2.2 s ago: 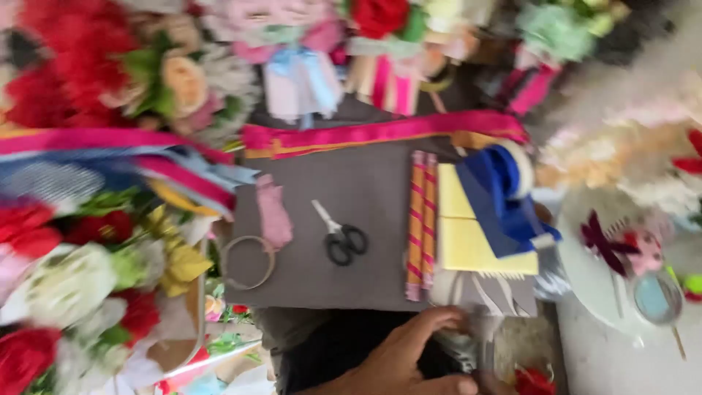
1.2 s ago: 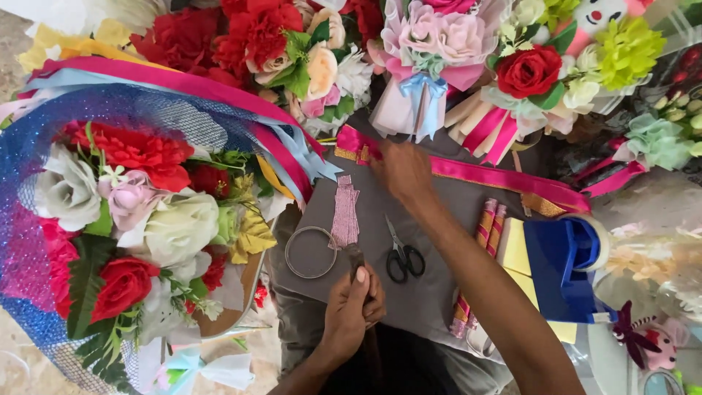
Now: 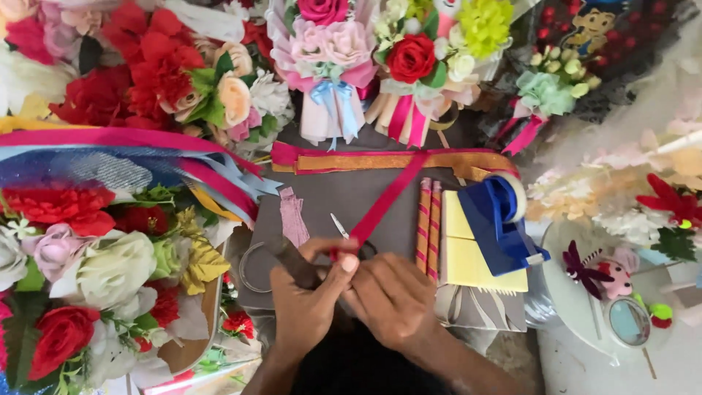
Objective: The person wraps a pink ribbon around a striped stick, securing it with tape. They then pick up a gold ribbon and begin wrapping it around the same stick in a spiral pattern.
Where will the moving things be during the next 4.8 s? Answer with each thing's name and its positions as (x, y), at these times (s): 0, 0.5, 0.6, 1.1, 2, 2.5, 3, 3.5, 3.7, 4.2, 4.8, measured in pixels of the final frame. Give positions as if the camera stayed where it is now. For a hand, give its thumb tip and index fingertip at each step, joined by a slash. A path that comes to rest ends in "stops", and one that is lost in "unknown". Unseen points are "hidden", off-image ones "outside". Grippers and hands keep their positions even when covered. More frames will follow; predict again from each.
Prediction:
dark brown stick: (302, 269) (286, 287) (287, 286) (278, 297) (346, 279) (368, 289) (391, 295) (407, 292) (407, 292) (411, 293) (406, 303)
pink satin ribbon: (386, 202) (381, 205) (381, 205) (355, 264) (409, 313) (411, 329) (420, 320) (420, 313) (419, 316) (417, 317) (411, 316)
left hand: (350, 256)/(354, 247) (336, 270)/(337, 276) (335, 269)/(337, 273) (322, 278)/(325, 282) (384, 256)/(383, 269) (415, 277)/(410, 291) (400, 246)/(412, 290) (417, 254)/(426, 293) (416, 247)/(423, 295) (415, 248)/(428, 295) (433, 254)/(428, 295)
right hand: (341, 274)/(352, 271) (348, 273)/(348, 267) (348, 273)/(348, 266) (359, 292)/(374, 291) outside/(475, 378) (414, 292)/(414, 289) (436, 271)/(435, 259) (439, 263)/(439, 256) (437, 260)/(439, 249) (436, 260)/(430, 253) (436, 257)/(439, 258)

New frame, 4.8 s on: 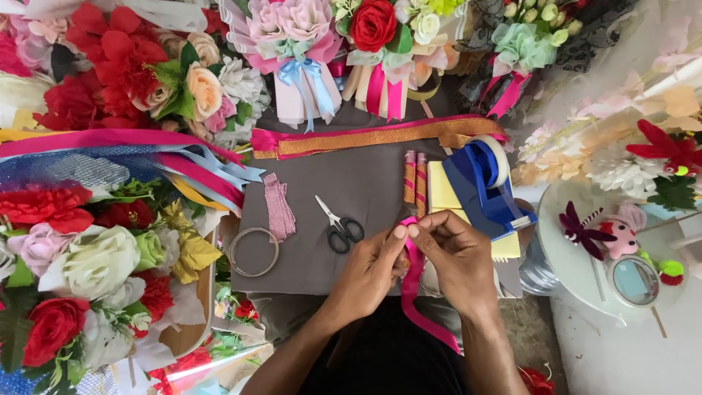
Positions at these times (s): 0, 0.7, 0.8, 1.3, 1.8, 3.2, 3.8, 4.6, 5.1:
dark brown stick: (381, 274) (393, 260) (394, 261) (397, 259) (418, 220) (409, 239) (403, 249) stops
pink satin ribbon: (409, 291) (407, 285) (406, 287) (405, 290) (406, 290) (404, 297) (405, 305) stops
piece of clear tape: hidden hidden hidden hidden hidden (465, 239) (416, 235) stops
left hand: (404, 224)/(404, 265) (402, 223)/(397, 263) (402, 222)/(397, 262) (409, 224)/(402, 266) (407, 227)/(397, 266) (413, 245)/(404, 273) (417, 250)/(407, 269) (418, 251)/(401, 277) (415, 254)/(401, 250)
right hand: (410, 227)/(413, 228) (419, 227)/(415, 231) (417, 230)/(414, 232) (416, 228)/(419, 236) (420, 231)/(422, 237) (475, 258)/(466, 249) (421, 238)/(441, 246) (421, 245)/(442, 248) (426, 226)/(407, 229)

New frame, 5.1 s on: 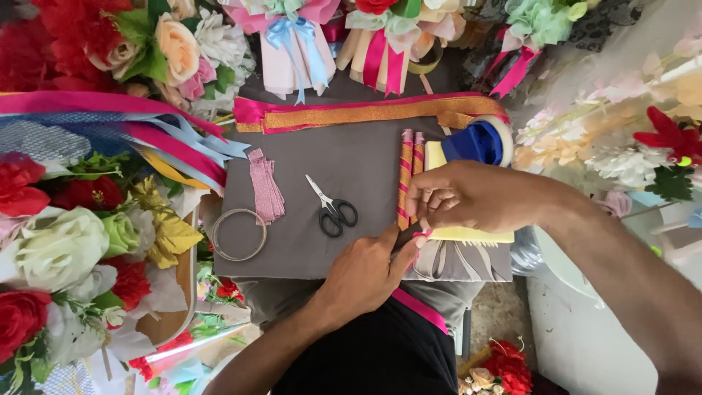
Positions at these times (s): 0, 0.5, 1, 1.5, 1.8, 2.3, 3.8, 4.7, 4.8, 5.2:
dark brown stick: (406, 236) (407, 236) (406, 230) (410, 215) (376, 237) (370, 249) (382, 243) (388, 243) (387, 242) (379, 233)
pink satin ribbon: (408, 298) (409, 299) (406, 298) (394, 285) (395, 281) (418, 272) (426, 266) (424, 266) (423, 265) (424, 239)
piece of clear tape: (422, 228) (427, 232) (420, 223) (411, 215) (394, 191) hidden hidden hidden hidden hidden
left hand: (418, 243)/(399, 237) (419, 242)/(401, 235) (413, 237)/(397, 243) (402, 220)/(390, 258) (390, 198)/(388, 236) (386, 186)/(385, 238) (389, 181)/(397, 245) (398, 192)/(406, 245) (397, 188)/(402, 242) (383, 167)/(387, 227)
right hand: (432, 215)/(410, 217) (436, 226)/(423, 225) (426, 232)/(421, 223) (419, 231)/(407, 199) (391, 222)/(397, 216) (391, 216)/(400, 223) (405, 210)/(409, 222) (407, 208)/(405, 212) (404, 207)/(401, 208) (404, 196)/(403, 205)

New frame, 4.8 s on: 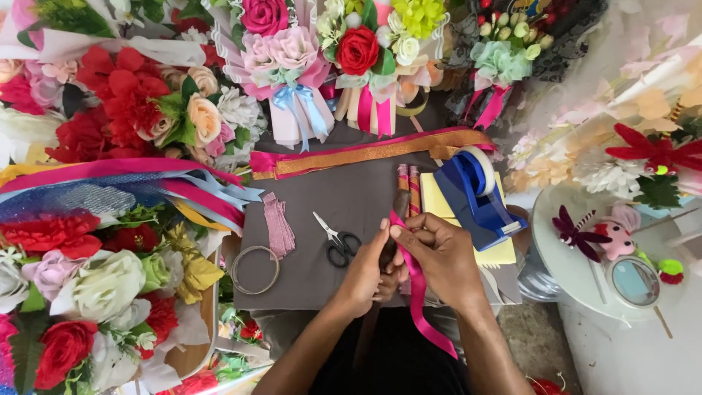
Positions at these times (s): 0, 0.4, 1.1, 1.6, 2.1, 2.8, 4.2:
dark brown stick: (384, 267) (374, 258) (380, 258) (380, 256) stops
pink satin ribbon: (417, 285) (414, 260) (415, 261) (415, 262) (410, 259) (412, 256) (408, 252)
left hand: (388, 216)/(398, 266) (373, 198)/(382, 252) (385, 204)/(401, 262) (383, 205)/(388, 260) (368, 204)/(381, 256) (382, 208)/(401, 263) (370, 208)/(389, 265)

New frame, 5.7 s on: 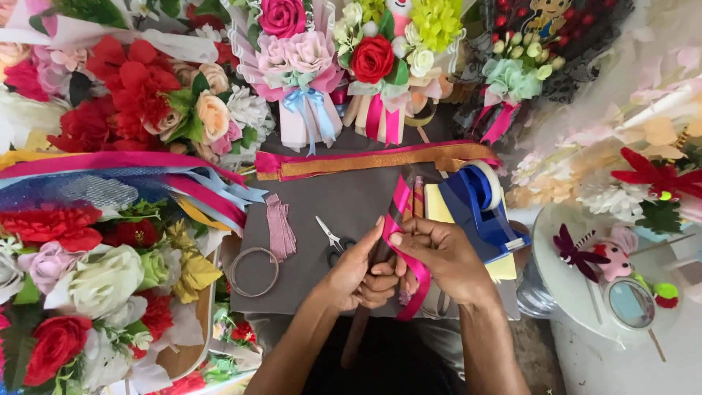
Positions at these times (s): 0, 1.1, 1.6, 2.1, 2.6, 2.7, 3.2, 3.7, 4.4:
dark brown stick: (376, 261) (381, 254) (388, 252) (381, 248) (382, 250) (382, 250) (391, 244) (381, 241) (389, 242)
pink satin ribbon: (406, 252) (403, 252) (405, 254) (400, 247) (397, 243) (398, 243) (403, 243) (393, 230) (396, 229)
left hand: (378, 213)/(381, 270) (379, 214)/(387, 269) (396, 218)/(404, 273) (380, 214)/(385, 267) (377, 215)/(388, 272) (378, 216)/(390, 274) (397, 214)/(401, 272) (374, 211)/(380, 263) (389, 216)/(401, 275)

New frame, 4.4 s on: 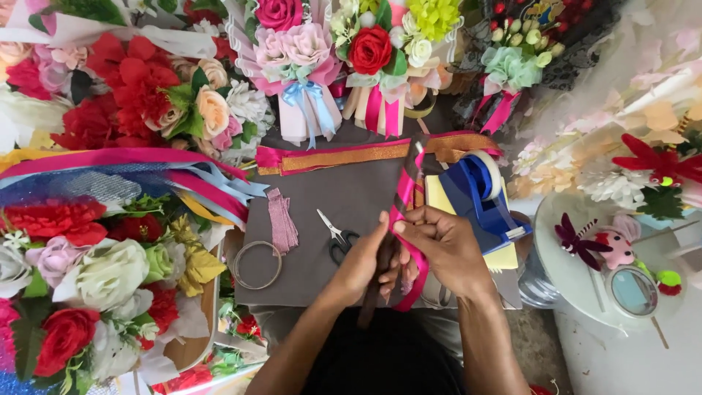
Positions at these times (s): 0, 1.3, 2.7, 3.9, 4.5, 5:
dark brown stick: (391, 233) (386, 234) (387, 223) (382, 208) (391, 211) (394, 212)
left hand: (390, 206)/(402, 265) (378, 208)/(382, 264) (375, 204)/(379, 259) (370, 201)/(376, 251) (376, 206)/(379, 260) (382, 206)/(393, 262)

